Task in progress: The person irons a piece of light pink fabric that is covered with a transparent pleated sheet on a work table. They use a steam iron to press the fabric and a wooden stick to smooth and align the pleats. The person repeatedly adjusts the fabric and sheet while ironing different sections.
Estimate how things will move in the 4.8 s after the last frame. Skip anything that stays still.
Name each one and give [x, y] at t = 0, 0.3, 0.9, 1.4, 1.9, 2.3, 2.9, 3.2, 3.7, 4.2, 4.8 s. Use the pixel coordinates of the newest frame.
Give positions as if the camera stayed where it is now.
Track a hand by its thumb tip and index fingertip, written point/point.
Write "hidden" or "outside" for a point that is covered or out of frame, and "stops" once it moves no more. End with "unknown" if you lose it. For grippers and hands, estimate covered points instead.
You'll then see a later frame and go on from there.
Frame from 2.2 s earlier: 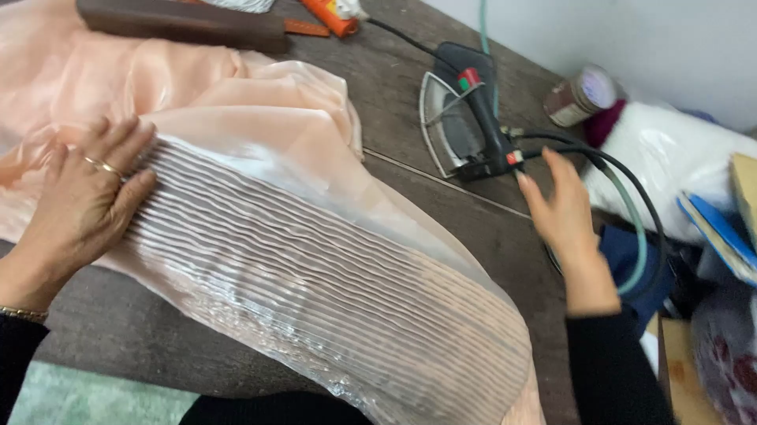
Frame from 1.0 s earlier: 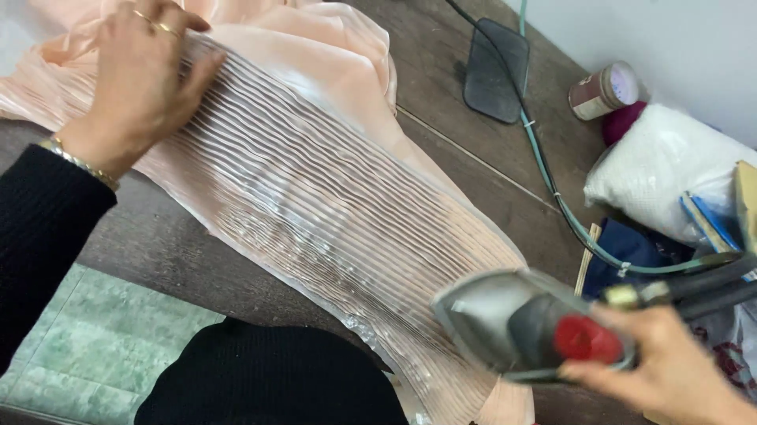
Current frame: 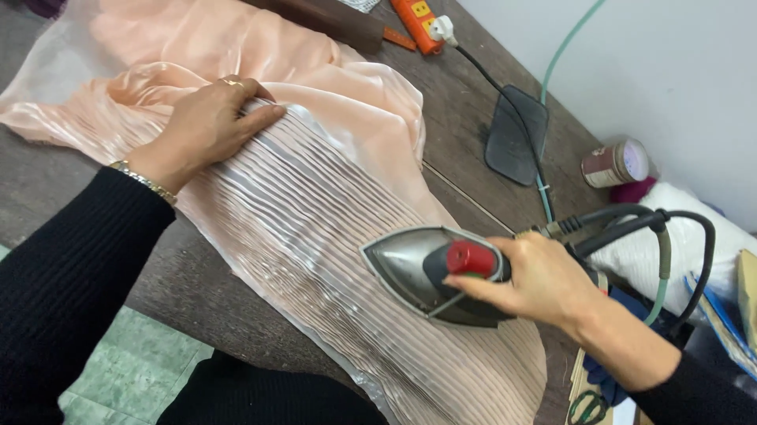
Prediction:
steam iron with red knob: [450, 275] [430, 212] [532, 219] [523, 402] [443, 317] [391, 256] [374, 207] [391, 196] [508, 176] [523, 183] [523, 173]
dark wooden block: [325, 20] [325, 20] [325, 20] [325, 20] [325, 20] [325, 20] outside outside [339, 213] [455, 335] [502, 360]
light pink pleated fabric: [302, 195] [305, 206] [300, 197] [300, 193] [296, 182] [282, 172] stops
left hand: [283, 108]/[265, 106] [272, 103]/[263, 109] [271, 98]/[259, 105] [253, 83]/[222, 97] [261, 74]/[225, 88] [247, 15]/[239, 15] outside outside [242, 289]/[252, 214] [420, 356]/[434, 300] [426, 398]/[493, 330]
right hand: [450, 283]/[477, 276] [420, 184]/[445, 199] [531, 203]/[585, 227] outside/[606, 414] [435, 342]/[475, 326] [376, 269]/[422, 243] [354, 215]/[413, 208] [369, 177]/[409, 190] [488, 127]/[535, 165] [535, 145]/[541, 168] [606, 350]/[614, 324]

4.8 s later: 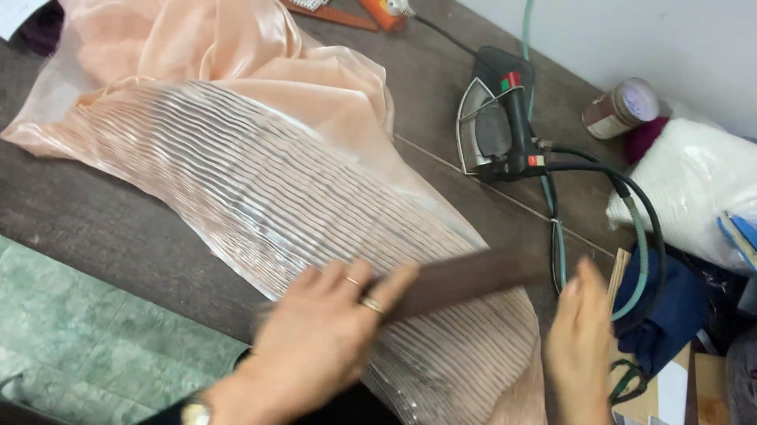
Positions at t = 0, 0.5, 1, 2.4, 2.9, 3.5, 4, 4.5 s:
dark wooden block: [414, 289] [362, 276] [257, 200] [303, 20] [321, 35] stops
light pink pleated fabric: [266, 177] [266, 177] [266, 177] [266, 177] [299, 197] [296, 194] [293, 200] [285, 212]
left hand: [356, 342]/[410, 263] [320, 319]/[374, 252] [256, 236]/[272, 169] [286, 42]/[295, 3] [307, 47]/[321, 12] [168, 103]/[140, 116] [165, 116]/[153, 92] [187, 118]/[186, 96]
right hand: [573, 289]/[585, 262] [485, 332]/[515, 306] [488, 327]/[519, 305] unknown

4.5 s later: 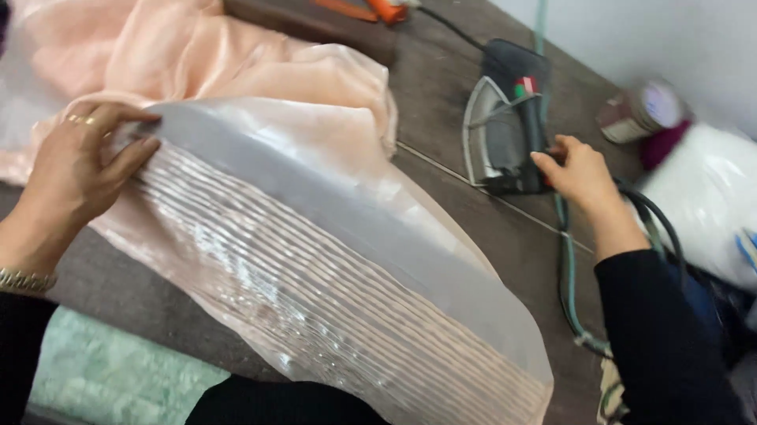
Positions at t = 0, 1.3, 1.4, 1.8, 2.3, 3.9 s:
steam iron with red knob: [506, 136] [512, 405] [491, 382] [397, 309] [348, 155] [509, 133]
dark wooden block: [310, 26] [310, 26] [310, 26] [310, 26] [310, 26] [428, 234]
light pink pleated fabric: [278, 218] [279, 199] [273, 203] [257, 203] [258, 187] [263, 166]
left hand: [154, 144]/[152, 116] [154, 123]/[130, 129] [153, 122]/[133, 133] [145, 121]/[125, 130] [157, 118]/[144, 117] [366, 273]/[382, 219]
right hand: [537, 156]/[558, 139] outside [507, 424]/[544, 405] [393, 327]/[440, 300] [312, 103]/[374, 134] [560, 400]/[571, 374]

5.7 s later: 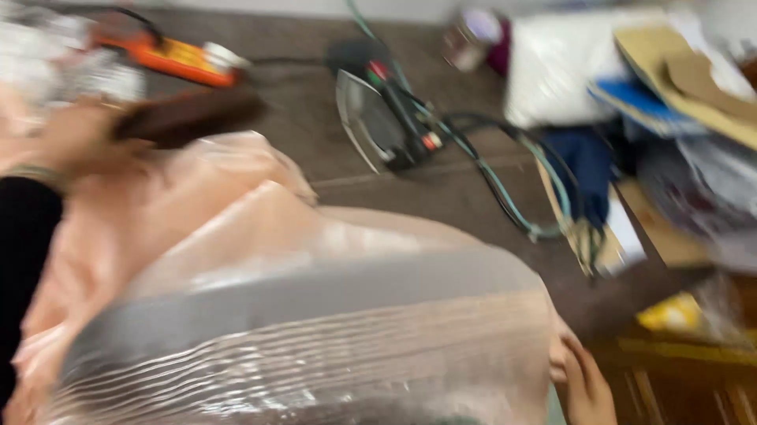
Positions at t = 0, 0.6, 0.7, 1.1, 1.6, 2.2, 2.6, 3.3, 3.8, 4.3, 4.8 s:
dark wooden block: [160, 120] [223, 127] stops
light pink pleated fabric: [254, 313] [285, 328] [287, 346] [347, 366] [368, 289] [337, 328] [286, 336] [281, 176] [368, 310] [386, 334] [345, 325]
left hand: [150, 150]/[148, 105] [121, 299]/[150, 283] [118, 328]/[135, 314] [144, 285]/[112, 298] [290, 165]/[277, 147] [203, 415]/[197, 387] [112, 404]/[122, 363] outside [43, 383]/[87, 290] [39, 422]/[63, 329] [34, 420]/[51, 331]
right hand: [573, 352]/[567, 339] [550, 323]/[542, 298] [549, 321]/[539, 305] [617, 257]/[617, 255] [608, 231]/[615, 223] [550, 344]/[571, 306] [584, 293]/[577, 260] unknown

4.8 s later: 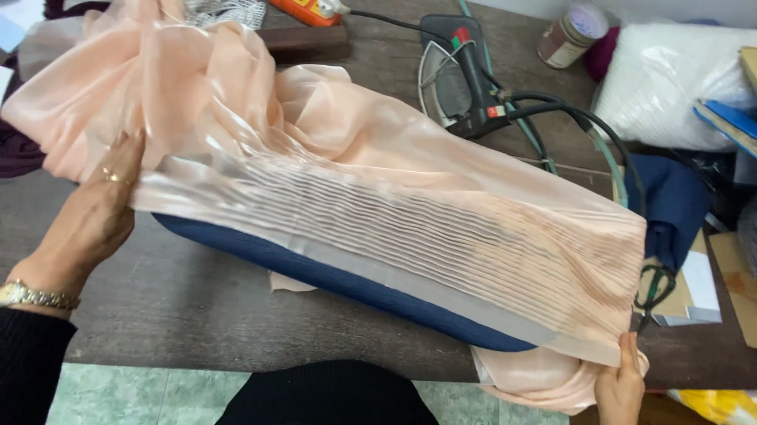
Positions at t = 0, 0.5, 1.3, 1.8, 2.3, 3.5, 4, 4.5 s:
left hand: [107, 205]/[136, 136] [113, 210]/[154, 156] [219, 223]/[253, 198] [200, 221]/[241, 209] [197, 233]/[237, 226] [239, 268]/[256, 234] [251, 265]/[264, 230] [248, 260]/[270, 226]
right hand: [616, 358]/[627, 335] [610, 351]/[621, 328] [588, 348]/[591, 303] [610, 349]/[601, 307] [611, 357]/[602, 317] [569, 362]/[563, 311] [566, 350]/[559, 311] unknown

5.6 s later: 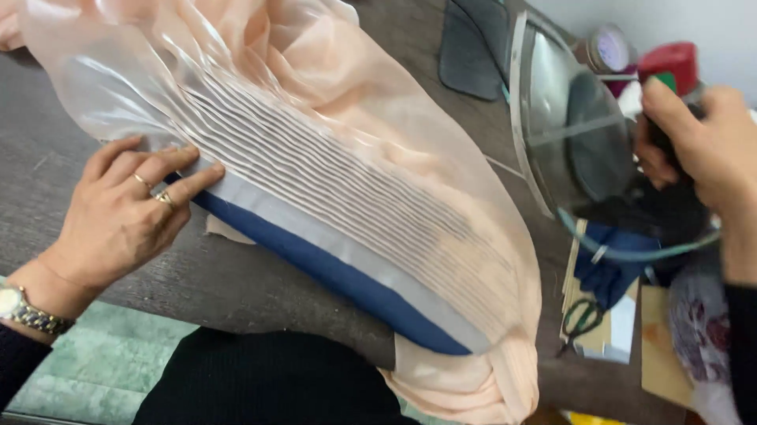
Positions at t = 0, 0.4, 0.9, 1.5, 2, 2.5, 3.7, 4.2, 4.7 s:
steam iron with red knob: [609, 142] [540, 366] [496, 354] [445, 282] [385, 156] [535, 181] [365, 242] [242, 163] [243, 72]
light pink pleated fabric: [331, 165] [318, 162] [324, 156] [302, 135] [269, 128] [295, 146] [231, 110] [164, 73] [167, 94]
left hand: [191, 188]/[220, 166] [179, 189]/[216, 171] [152, 173]/[209, 163] [147, 150]/[193, 148] [144, 147]/[192, 143] [155, 166]/[190, 144] [114, 124]/[144, 119] [104, 130]/[118, 126] [96, 134]/[110, 128]
right hand: [637, 89]/[643, 148] [560, 418]/[570, 391] [506, 396]/[534, 398] [442, 295]/[479, 292] [361, 108]/[414, 134] [533, 132]/[567, 188] [352, 248]/[394, 236] [218, 141]/[279, 153] [181, 12]/[277, 35]

